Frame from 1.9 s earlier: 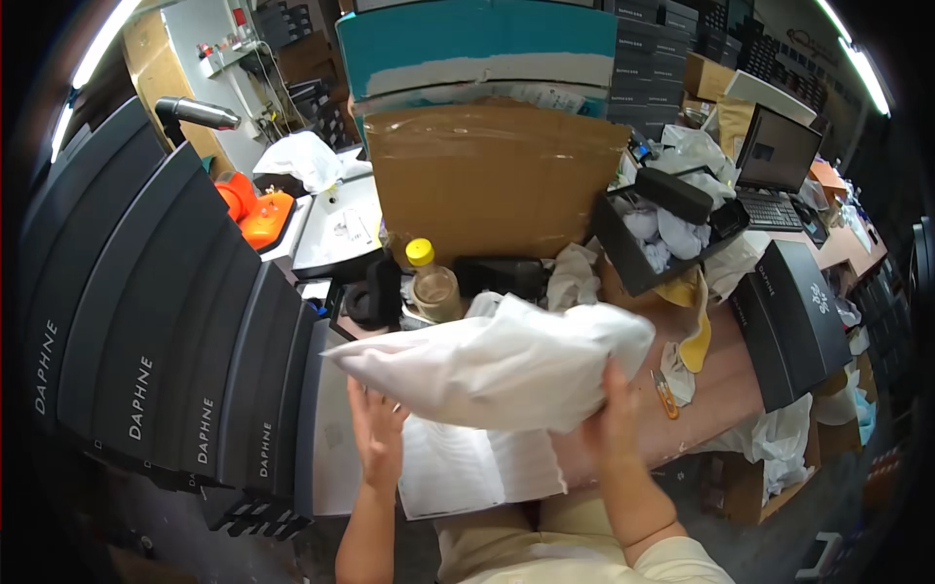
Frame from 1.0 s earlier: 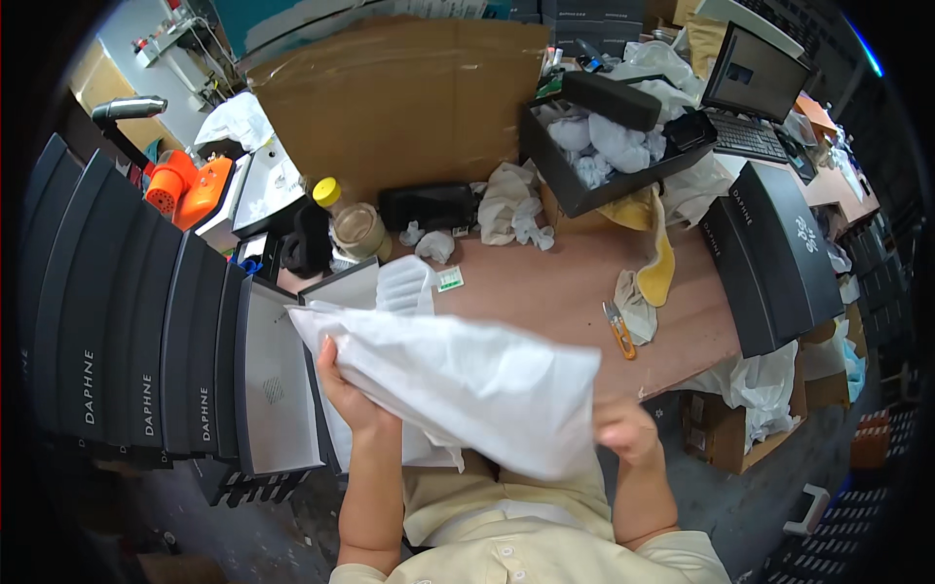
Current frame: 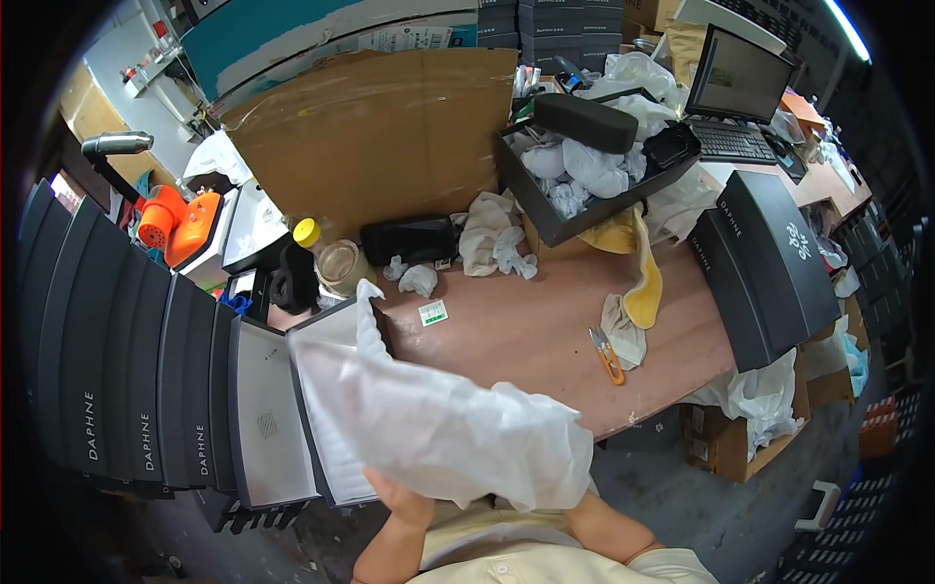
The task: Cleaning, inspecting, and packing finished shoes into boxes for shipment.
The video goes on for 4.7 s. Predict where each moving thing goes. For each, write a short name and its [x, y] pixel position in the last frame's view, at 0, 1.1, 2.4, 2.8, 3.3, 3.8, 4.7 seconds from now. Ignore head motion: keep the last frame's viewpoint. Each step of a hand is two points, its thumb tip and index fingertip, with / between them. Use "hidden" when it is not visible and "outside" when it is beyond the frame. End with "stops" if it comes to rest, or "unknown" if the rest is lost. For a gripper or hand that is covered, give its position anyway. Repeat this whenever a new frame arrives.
white fabric shoe bag: [450, 431] [309, 506] [381, 541] [336, 528] [414, 517] [299, 404] hidden
white fabric shoe bag: hidden hidden hidden [371, 461] [363, 410] [358, 339] [306, 314]
white ribbed foam sheet: [339, 445] [339, 445] [370, 392] [360, 390] [317, 435] stops
left hand: [415, 441]/[408, 418] [257, 506]/[267, 503] [390, 483]/[376, 458] [305, 487]/[310, 479] [387, 483]/[389, 459] [297, 430]/[277, 419] [285, 333]/[309, 293]
right hand: [514, 437]/[501, 426] [534, 417]/[544, 369] [449, 397]/[396, 360] [423, 412]/[422, 404] [325, 424]/[327, 413] [390, 336]/[383, 299] [375, 401]/[344, 316]

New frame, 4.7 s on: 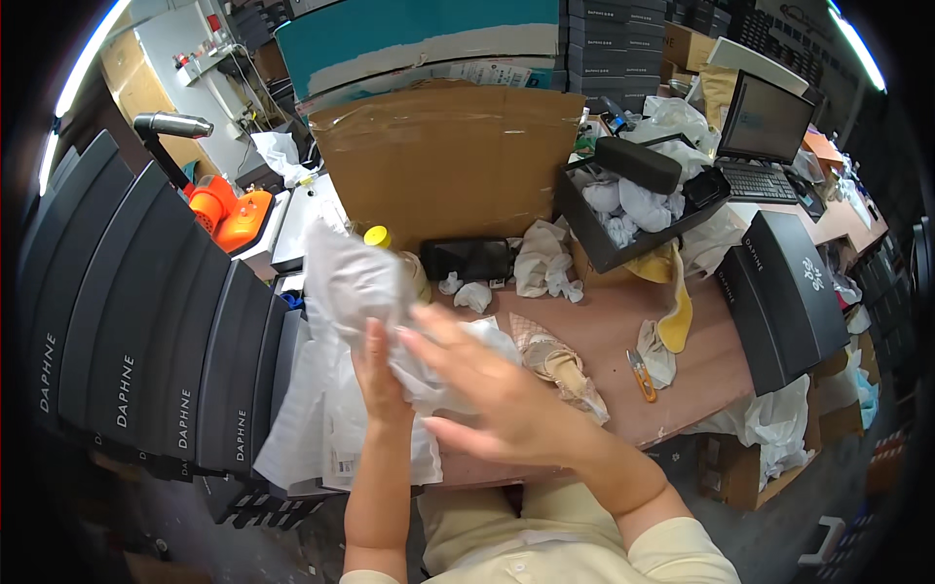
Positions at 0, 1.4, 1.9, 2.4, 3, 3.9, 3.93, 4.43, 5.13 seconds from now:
pink pointed slingback shoe: hidden hidden [548, 439] [499, 409] [482, 410] [483, 408] [483, 408] [485, 411] [499, 413]
white fabric shoe bag: [383, 314] [446, 392] [354, 362] [315, 358] stops
left hand: [361, 330]/[379, 297] [363, 389]/[400, 386] [246, 378]/[260, 365] [364, 428]/[361, 415] [482, 462]/[459, 438] [543, 474]/[502, 423] [544, 475]/[504, 424] [520, 482]/[494, 430] [523, 492]/[504, 441]
right hand: [455, 393]/[447, 312] [540, 416]/[524, 386] [624, 406]/[609, 389] [543, 443]/[544, 417] [512, 400]/[494, 380] [497, 393]/[483, 380] [496, 393]/[485, 380] [498, 406]/[499, 400] [527, 425]/[525, 403]

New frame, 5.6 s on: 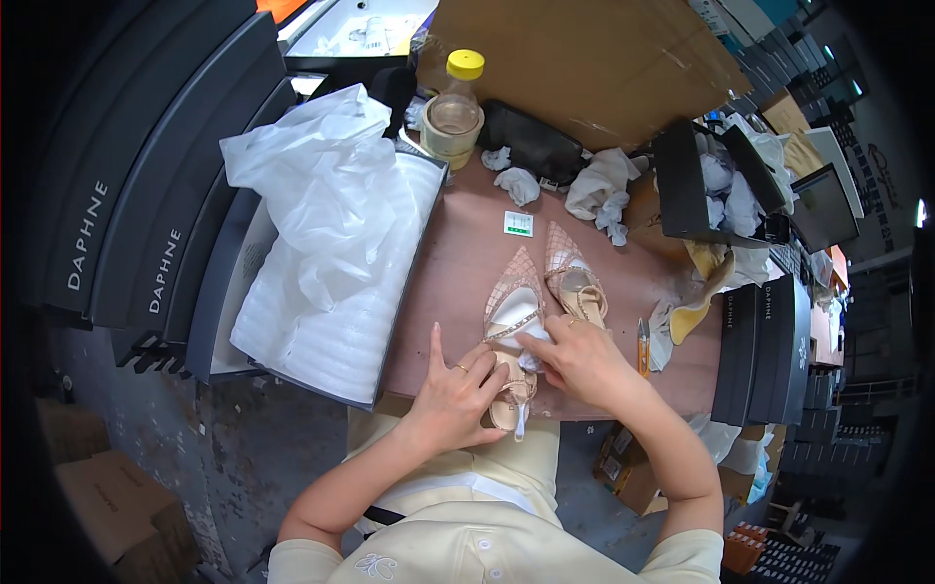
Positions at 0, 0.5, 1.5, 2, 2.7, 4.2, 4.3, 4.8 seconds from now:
pink pointed slingback shoe: [576, 285] [576, 285] [576, 285] [576, 285] [576, 285] [597, 305] stops
pink pointed slingback shoe: [513, 333] [503, 313] [505, 319] [507, 291] [509, 295] [475, 301] stops
white toe shaper insert: [513, 311] [502, 206] stops
white toe shaper insert: hidden hidden [514, 259] [458, 198] stops
crumpled paper wad: [532, 350] [534, 223] stops
left hand: [502, 427]/[503, 369] [504, 424]/[502, 364] [507, 413]/[506, 367] [509, 423]/[513, 393] [514, 426]/[517, 399] [572, 378]/[595, 340] [575, 381]/[601, 349] [571, 393]/[594, 358]
right hand: [546, 367]/[523, 333] [511, 348]/[515, 337] [536, 341]/[547, 310] [445, 327]/[481, 323] [447, 339]/[489, 308] [599, 305]/[602, 290] stops

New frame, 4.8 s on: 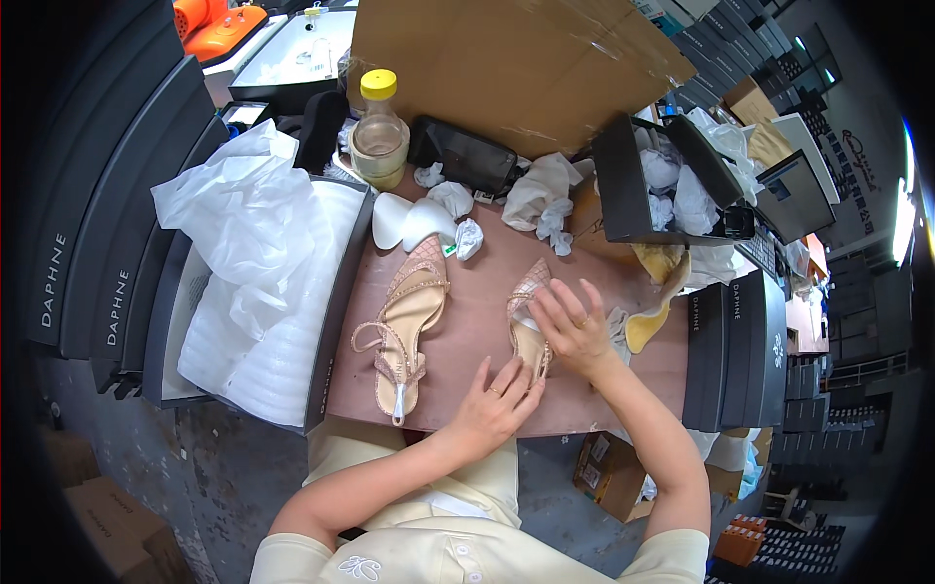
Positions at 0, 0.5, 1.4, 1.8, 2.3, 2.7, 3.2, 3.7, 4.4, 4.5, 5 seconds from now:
pink pointed slingback shoe: [527, 328] [524, 331] [524, 303] [520, 303] [524, 299] [511, 308] [531, 301] [529, 307] [529, 339] [529, 339] [549, 343]
white toe shaper insert: [522, 314] [518, 320] [505, 247] stops
crumpled paper wad: hidden hidden [525, 323] [513, 291] [496, 250] [482, 216] [406, 190] stops
left hand: [518, 411]/[538, 376] [525, 406]/[543, 374] [521, 415]/[548, 384] [525, 410]/[549, 379] [527, 417]/[547, 384] [521, 413]/[539, 384] [525, 421]/[536, 397] [524, 419]/[535, 393] [514, 444]/[528, 406] [483, 473]/[485, 438] [416, 364]/[379, 334]
right hand: [542, 320]/[538, 305] [534, 333]/[530, 318] [529, 342]/[532, 314] [526, 325]/[527, 322] [523, 334]/[527, 333] [496, 315]/[521, 273] [481, 348]/[516, 313] [472, 325]/[509, 318] [569, 383]/[580, 358] [574, 394]/[591, 371] [556, 375]/[563, 349]

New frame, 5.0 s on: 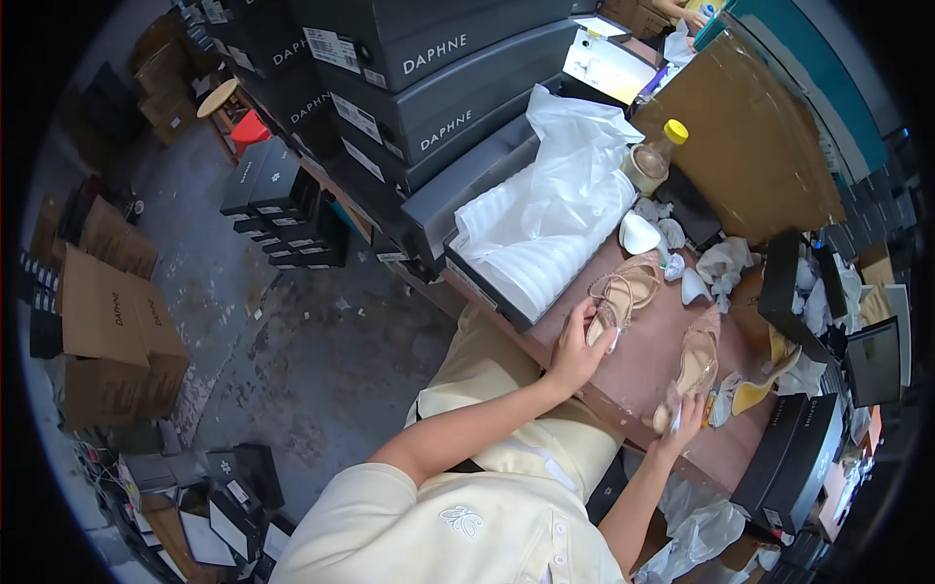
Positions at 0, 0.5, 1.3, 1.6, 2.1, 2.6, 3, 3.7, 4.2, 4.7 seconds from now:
pink pointed slingback shoe: [697, 365] [669, 389] [682, 376] [686, 378] [711, 385] [694, 371] [703, 373] [707, 376] [677, 360] [690, 375]
pink pointed slingback shoe: [621, 296] [601, 324] [566, 386] [576, 382] [620, 333] [639, 327] [642, 324] [633, 316] [633, 323] [609, 316]
left hand: [611, 330]/[586, 297] [595, 331]/[595, 314] [580, 351]/[597, 342] [584, 358]/[594, 345] [595, 376]/[598, 335] [602, 332]/[649, 348] [602, 390]/[618, 346] [601, 395]/[593, 312] [598, 389]/[600, 322] [581, 341]/[588, 343]
right hand: [686, 395]/[694, 382] [661, 461]/[676, 419] [680, 474]/[680, 420] [683, 476]/[684, 420] [705, 464]/[703, 421] [683, 425]/[672, 430] [697, 447]/[686, 413] [678, 457]/[724, 434] [673, 411]/[695, 385] [686, 437]/[675, 415]

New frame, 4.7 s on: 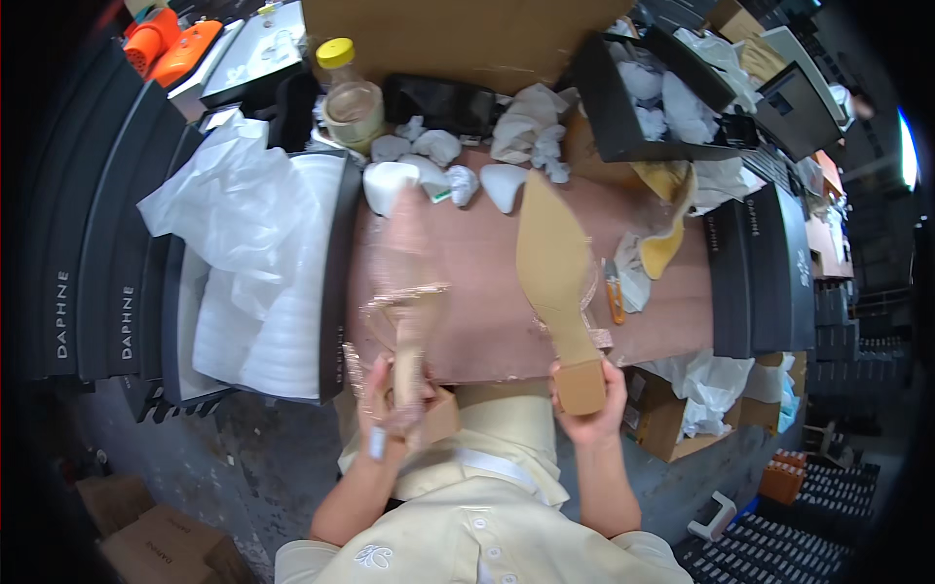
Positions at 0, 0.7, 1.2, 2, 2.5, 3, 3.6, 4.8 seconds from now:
pink pointed slingback shoe: [561, 289] [511, 330] [510, 338] [530, 293] stops
pink pointed slingback shoe: [405, 314] [397, 338] [417, 345] [442, 326] [449, 318] [457, 320] [454, 352] [372, 248]
yellow and white fleece insole: [665, 241] [665, 241] [665, 241] [665, 241] [680, 225] [722, 305] [394, 50] [461, 228]
left hand: [393, 364]/[402, 359] [431, 403]/[427, 416] [441, 386]/[442, 414] [448, 363]/[468, 356] [436, 345]/[459, 344] [411, 358]/[451, 340] [447, 394]/[466, 367] [390, 333]/[422, 270]
right hand: [599, 363]/[571, 346] [566, 409]/[506, 416] [557, 414]/[510, 422] [582, 350]/[538, 350] [672, 215]/[694, 212] [748, 279]/[728, 259] [376, 13]/[377, 27] [426, 310]/[433, 246]

